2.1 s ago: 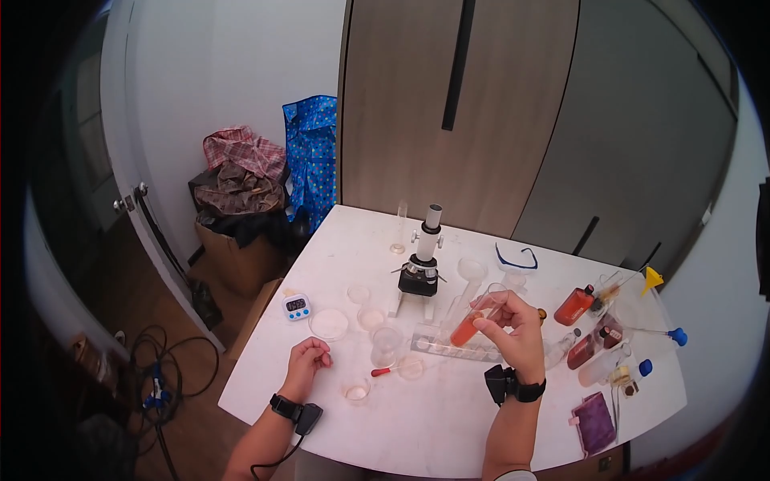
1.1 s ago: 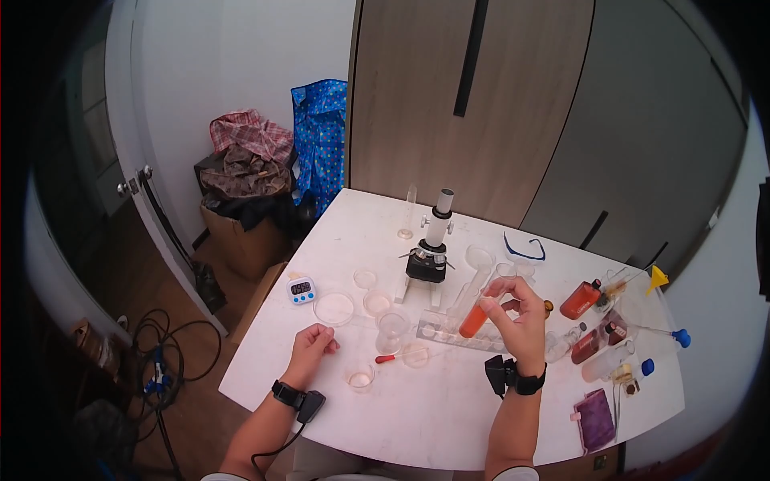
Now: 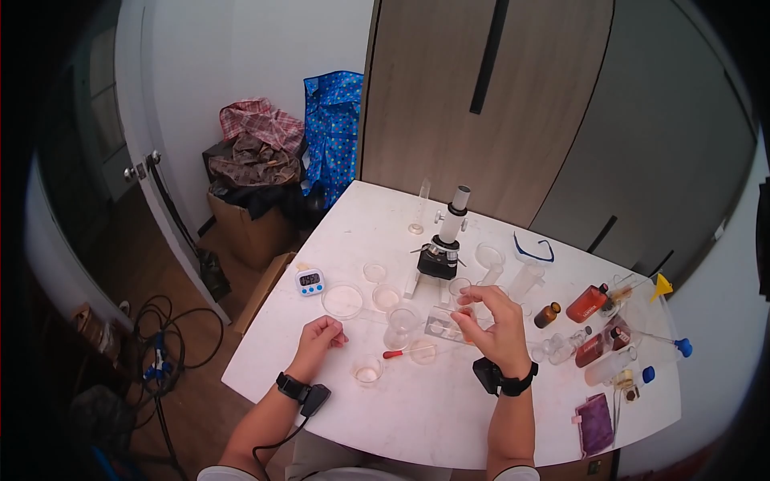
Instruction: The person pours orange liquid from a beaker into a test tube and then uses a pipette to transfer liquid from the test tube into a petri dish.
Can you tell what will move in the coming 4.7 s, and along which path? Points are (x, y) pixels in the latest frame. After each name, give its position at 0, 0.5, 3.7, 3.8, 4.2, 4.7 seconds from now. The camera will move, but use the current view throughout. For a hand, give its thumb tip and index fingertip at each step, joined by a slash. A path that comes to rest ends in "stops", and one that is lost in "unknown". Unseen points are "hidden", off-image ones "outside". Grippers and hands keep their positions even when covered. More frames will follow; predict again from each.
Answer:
wide glass test tube: (462, 304) (459, 310) (435, 322) stops
right hand: (457, 315)/(465, 294) (447, 319)/(454, 299) (432, 330)/(434, 311) stops

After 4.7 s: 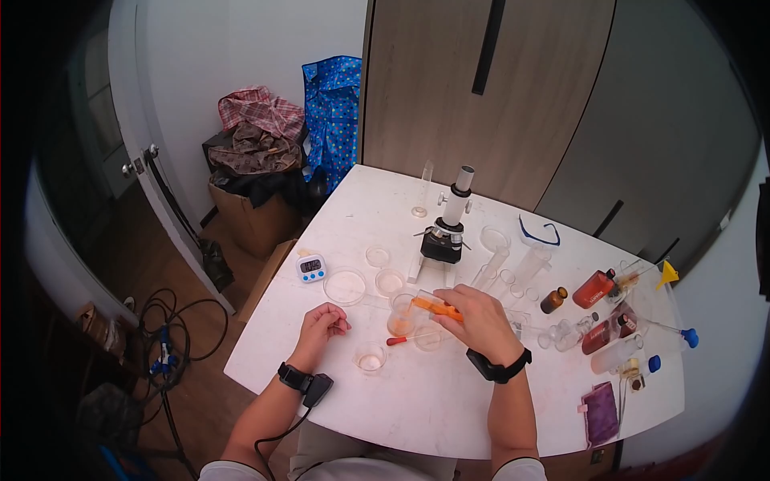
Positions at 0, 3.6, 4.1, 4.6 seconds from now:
right hand: (438, 316)/(440, 296) (449, 306)/(435, 289) stops

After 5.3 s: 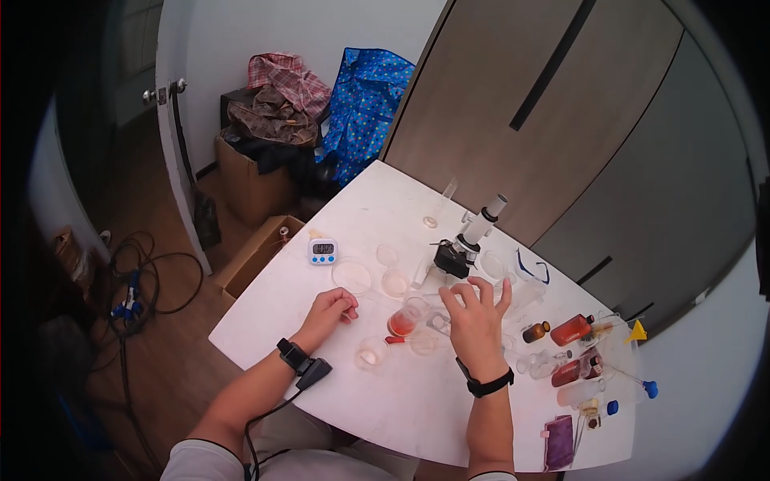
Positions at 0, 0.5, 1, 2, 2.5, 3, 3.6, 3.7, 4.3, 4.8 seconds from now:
wide glass test tube: (452, 299) (441, 295) (438, 294) (430, 293) (458, 302) (481, 340) (549, 350) (551, 338) (536, 330) (527, 333)
right hand: (460, 310)/(444, 292) (446, 302)/(439, 293) (442, 305)/(436, 296) (429, 299)/(433, 302) (455, 310)/(453, 287) (471, 355)/(483, 335) (549, 348)/(560, 342) (545, 339)/(556, 334) (528, 332)/(539, 325) (524, 334)/(534, 327)

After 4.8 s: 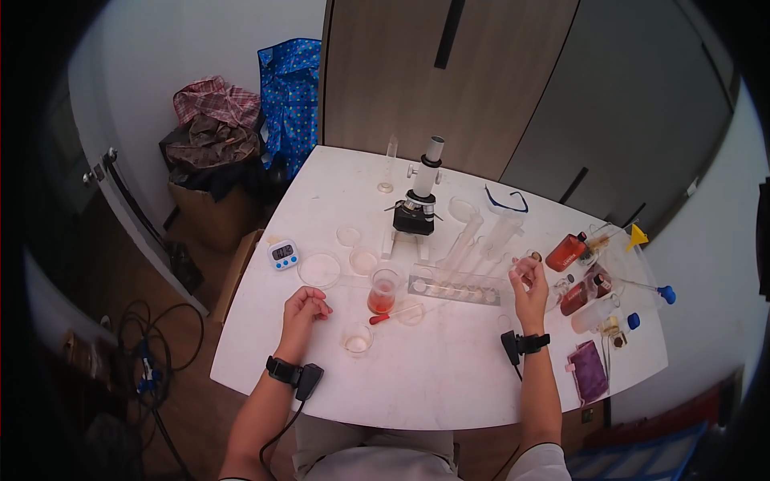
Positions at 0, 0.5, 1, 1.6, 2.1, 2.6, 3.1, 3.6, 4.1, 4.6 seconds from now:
glass pipette with red bulb: (395, 314) (395, 314) (395, 314) (395, 314) (395, 314) (395, 314) (388, 312) (395, 311) (455, 277) (442, 286)
right hand: (512, 273)/(520, 262) (506, 279)/(513, 270) (505, 282)/(517, 267) (457, 326)/(447, 318) (394, 332)/(403, 331) (386, 327)/(378, 318) (380, 326)/(382, 321) (394, 326)/(392, 320) (443, 283)/(446, 274) (428, 289)/(431, 285)

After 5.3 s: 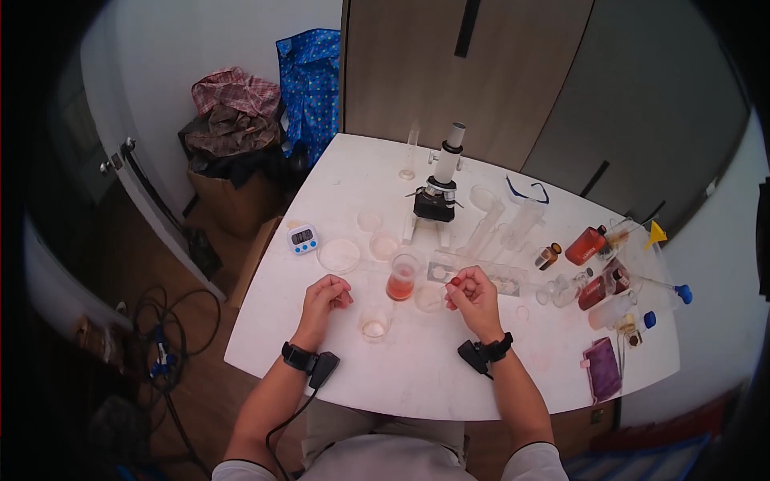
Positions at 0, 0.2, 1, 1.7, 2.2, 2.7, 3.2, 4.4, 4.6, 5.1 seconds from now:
glass pipette with red bulb: (463, 285) (467, 285) (469, 289) (476, 298) (483, 303) (487, 304) (487, 306) (503, 309) (502, 310) (501, 314)
small glass beaker: (374, 325) (374, 325) (372, 323) (360, 313) (345, 283) stops
left hand: (338, 286)/(348, 289) (344, 291)/(356, 290) (377, 348)/(367, 290) (369, 329)/(359, 281) (354, 298)/(342, 255) (347, 292)/(338, 259) (407, 343)/(408, 309) (431, 315)/(422, 284) (431, 315)/(424, 284) (431, 328)/(424, 298)
right hand: (448, 286)/(455, 281) (450, 287)/(456, 282) (449, 289)/(455, 285) (456, 297)/(470, 296) (465, 301)/(478, 303) (467, 301)/(480, 307) (465, 303)/(479, 309) (472, 304)/(486, 309) unknown

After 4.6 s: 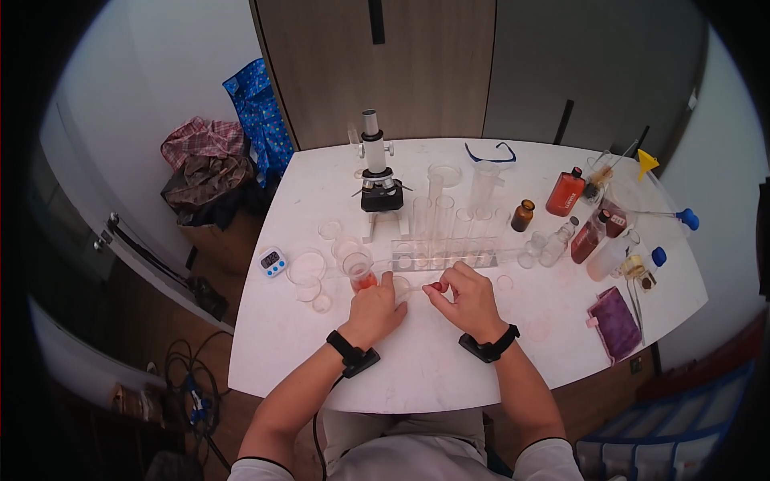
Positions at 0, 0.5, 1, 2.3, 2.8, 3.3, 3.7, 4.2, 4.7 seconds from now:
clear wide-mouthed flask: (360, 272) (360, 272) (360, 272) (360, 272) (359, 273) (356, 282) (353, 295) (353, 300) (357, 302)
small clear petri dish: (397, 287) (400, 301) stops
left hand: (402, 306)/(387, 277) (403, 319)/(390, 291) (363, 313)/(357, 307) (376, 307)/(338, 276) (372, 287)/(361, 268) (372, 294)/(362, 277) (371, 306)/(362, 289) (369, 312)/(361, 293) (370, 318)/(361, 294)

